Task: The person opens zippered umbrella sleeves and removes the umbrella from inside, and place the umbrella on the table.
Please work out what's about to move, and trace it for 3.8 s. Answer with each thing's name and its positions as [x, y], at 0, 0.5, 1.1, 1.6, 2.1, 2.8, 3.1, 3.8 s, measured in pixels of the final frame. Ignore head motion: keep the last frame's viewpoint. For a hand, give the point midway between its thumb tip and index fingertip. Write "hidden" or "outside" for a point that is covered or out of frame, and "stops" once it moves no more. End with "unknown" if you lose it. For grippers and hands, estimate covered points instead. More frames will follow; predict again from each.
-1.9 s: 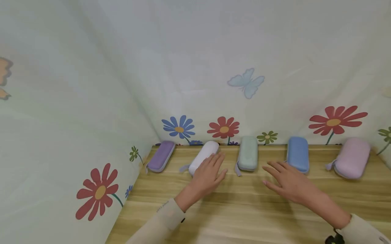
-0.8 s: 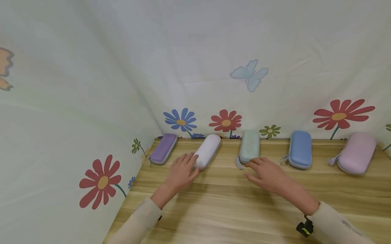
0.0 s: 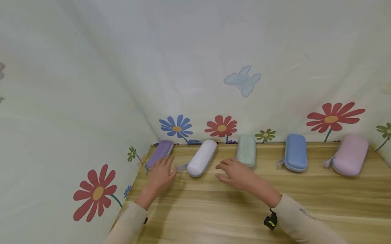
purple zippered umbrella case: [159, 155] [160, 154] [160, 153] [162, 153] [162, 153] [163, 164] [164, 170] [173, 190]
left hand: [172, 160] [160, 156] [157, 153] [160, 152] [160, 152] [161, 164] [162, 170] [170, 189]
right hand: [212, 171] [199, 172] [196, 173] [195, 177] [193, 177] [199, 177] [201, 176] [203, 176]

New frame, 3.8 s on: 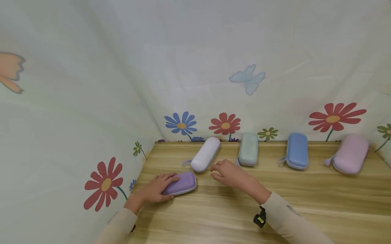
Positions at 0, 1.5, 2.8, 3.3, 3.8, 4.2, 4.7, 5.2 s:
purple zippered umbrella case: [177, 184] [241, 186] [224, 181] [227, 180] stops
left hand: [174, 184] [236, 177] [229, 182] unknown
right hand: [207, 171] [260, 168] [250, 173] [243, 190] [242, 188] [242, 187] stops

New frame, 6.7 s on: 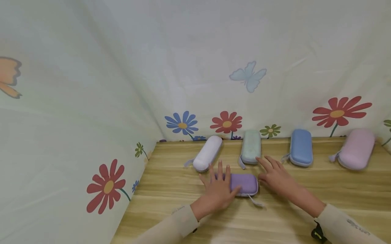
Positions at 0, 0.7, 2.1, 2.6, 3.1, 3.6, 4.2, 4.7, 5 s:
left hand: [232, 173] [238, 169] [242, 177] [242, 175] [237, 181] [232, 175] [236, 178] [230, 170] [234, 169]
right hand: [255, 178] [255, 186] [249, 176] [247, 175] [249, 172] [249, 173] [251, 172] [253, 177] [256, 181]

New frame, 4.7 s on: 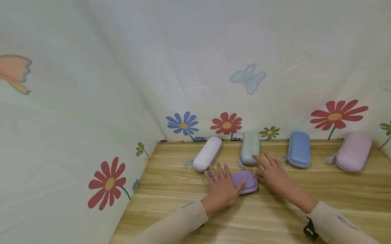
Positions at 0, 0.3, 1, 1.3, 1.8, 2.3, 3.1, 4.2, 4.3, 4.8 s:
left hand: [230, 170] [234, 170] [237, 176] [231, 173] [229, 168] [232, 170] [230, 171] [235, 159] [235, 158] [240, 167]
right hand: [252, 177] [254, 181] [250, 176] [254, 178] [248, 192] [242, 173] [239, 173] [259, 160] stops

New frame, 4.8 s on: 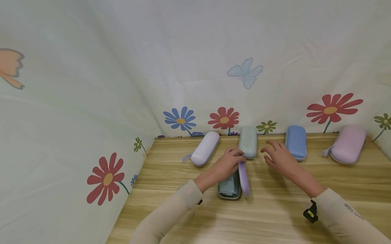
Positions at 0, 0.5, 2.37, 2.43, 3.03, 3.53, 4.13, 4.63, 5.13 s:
purple zippered umbrella case: [234, 178] [234, 179] hidden hidden [232, 179] [230, 179] [226, 170] stops
light blue folded umbrella: [229, 181] [229, 181] [229, 181] [229, 181] [229, 181] [237, 176] [233, 166] stops
right hand: [258, 153] [257, 154] [249, 157] [249, 158] [242, 161] [240, 164] [238, 162] [229, 160] [227, 157]

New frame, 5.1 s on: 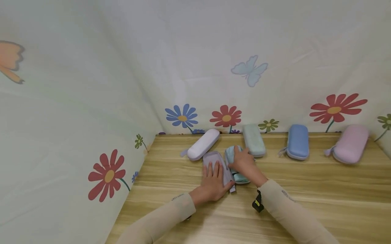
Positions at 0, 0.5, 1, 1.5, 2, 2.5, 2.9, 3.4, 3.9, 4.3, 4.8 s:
light blue folded umbrella: [238, 165] [238, 165] [241, 163] [264, 173] [262, 179] stops
right hand: [228, 155] [228, 156] [232, 153] [253, 164] [252, 170] [252, 168] [251, 165] [260, 152] [262, 153] [261, 150] [264, 150]

